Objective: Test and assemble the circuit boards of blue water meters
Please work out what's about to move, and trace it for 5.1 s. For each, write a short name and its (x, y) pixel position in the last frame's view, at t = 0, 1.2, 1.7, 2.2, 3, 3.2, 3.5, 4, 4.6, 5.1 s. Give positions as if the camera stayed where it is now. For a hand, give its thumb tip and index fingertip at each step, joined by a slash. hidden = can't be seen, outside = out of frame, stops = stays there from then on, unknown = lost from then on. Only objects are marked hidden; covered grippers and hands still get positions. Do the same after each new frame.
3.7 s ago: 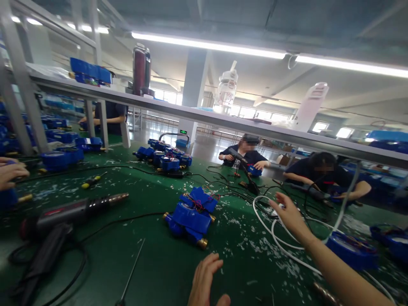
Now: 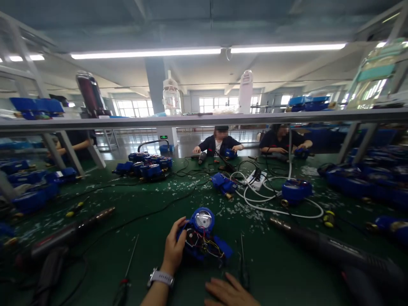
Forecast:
blue water meter with wired display and black motor: (201, 235) (196, 232) (209, 229) (211, 230) stops
left hand: (185, 228)/(185, 219) (176, 223)/(178, 218) (194, 230)/(189, 219) (199, 237)/(201, 235) (203, 241)/(203, 228) (203, 241)/(203, 232) (204, 241)/(204, 231) (207, 245)/(205, 249) (193, 231)/(194, 238) (201, 240)/(205, 237)
right hand: outside/(202, 299) (231, 236)/(227, 226) (226, 248)/(224, 226) (228, 239)/(223, 236) (231, 239)/(223, 234) (233, 241)/(222, 233) (233, 242)/(222, 234) (233, 241)/(222, 234) (230, 246)/(221, 239) (226, 251)/(218, 243)

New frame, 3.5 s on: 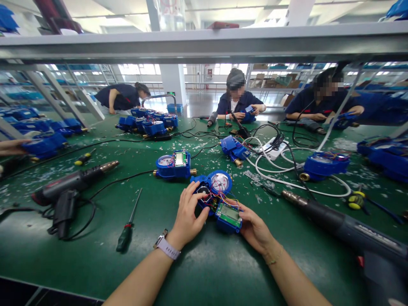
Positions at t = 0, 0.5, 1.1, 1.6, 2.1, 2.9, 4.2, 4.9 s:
left hand: (206, 206)/(207, 196) (208, 211)/(206, 214) (194, 196)/(195, 202) (202, 206)/(207, 203) (211, 212)/(215, 211) (212, 210)/(215, 212) (195, 197)/(198, 203) (195, 196)/(197, 203)
right hand: (238, 213)/(226, 201) (238, 212)/(227, 201) (234, 216)/(225, 207) (230, 221)/(221, 210) (225, 220)/(220, 214) (222, 218)/(217, 219) (234, 206)/(227, 213) (239, 204)/(225, 210)

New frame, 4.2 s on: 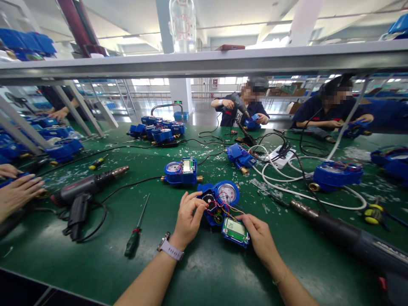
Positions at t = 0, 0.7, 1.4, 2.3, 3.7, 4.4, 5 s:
blue water meter with wired display and black motor: (221, 206) (221, 205) (220, 205) (238, 199) (253, 166) stops
blue water meter with wired LCD board: (181, 173) (181, 173) (181, 173) (181, 173) (181, 175) (200, 185) (211, 195)
left hand: (202, 204)/(205, 211) (202, 204)/(204, 211) (204, 203)/(199, 189) (210, 209)/(205, 191) (168, 170)/(166, 168) (188, 182)/(186, 173) (200, 198)/(194, 183)
right hand: (241, 215)/(234, 223) (246, 213)/(232, 218) (239, 217)/(235, 213) (266, 205)/(257, 202) (212, 200)/(213, 186) (227, 185)/(231, 171) (222, 227)/(221, 219)

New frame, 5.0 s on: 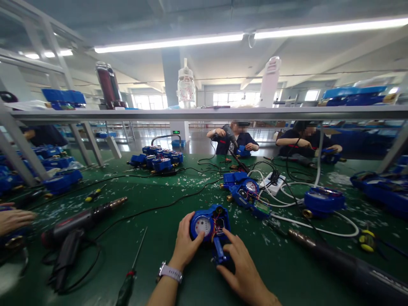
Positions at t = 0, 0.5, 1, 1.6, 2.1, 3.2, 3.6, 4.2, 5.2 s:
left hand: (200, 230)/(194, 213) (198, 233)/(190, 216) (189, 225)/(189, 228) (213, 255)/(211, 246) (217, 255)/(220, 246) (225, 254)/(221, 261) (225, 252)/(222, 259) (220, 259)/(219, 255) (221, 261)/(216, 256)
right hand: (223, 262)/(222, 253) (219, 277)/(218, 264) (211, 303)/(199, 272) (217, 274)/(214, 253) (223, 263)/(220, 246) (238, 245)/(228, 240) (225, 262)/(224, 238) (230, 246)/(227, 238) (229, 249)/(229, 236)

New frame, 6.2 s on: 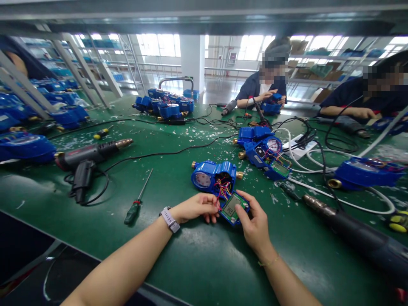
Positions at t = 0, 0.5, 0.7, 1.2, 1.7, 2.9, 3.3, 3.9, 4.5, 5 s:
left hand: (223, 210)/(217, 209) (225, 214)/(219, 215) (227, 213)/(219, 216) (225, 215)/(220, 216) (225, 219)/(220, 216) (221, 198)/(215, 201) (220, 195)/(214, 198) (224, 197)/(215, 198) (222, 193)/(217, 198) (222, 195)/(217, 204)
right hand: (237, 204)/(236, 193) (240, 205)/(238, 195) (240, 206)/(237, 196) (240, 205)/(236, 196) (240, 204)/(237, 196) (228, 208)/(241, 188) (224, 212)/(240, 187) (226, 211)/(238, 188) (226, 212)/(238, 188) (225, 218)/(241, 192)

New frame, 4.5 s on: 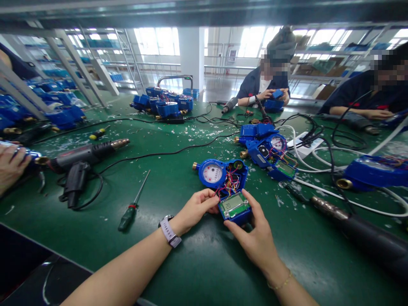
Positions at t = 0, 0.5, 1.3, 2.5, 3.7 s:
left hand: (223, 197)/(218, 202) (223, 199)/(218, 209) (226, 202)/(218, 211) (222, 195)/(215, 200) (223, 197)/(217, 196)
right hand: (228, 218)/(241, 191) (227, 225)/(244, 195) (228, 228)/(243, 200) (225, 217)/(238, 191) (223, 219)/(233, 193)

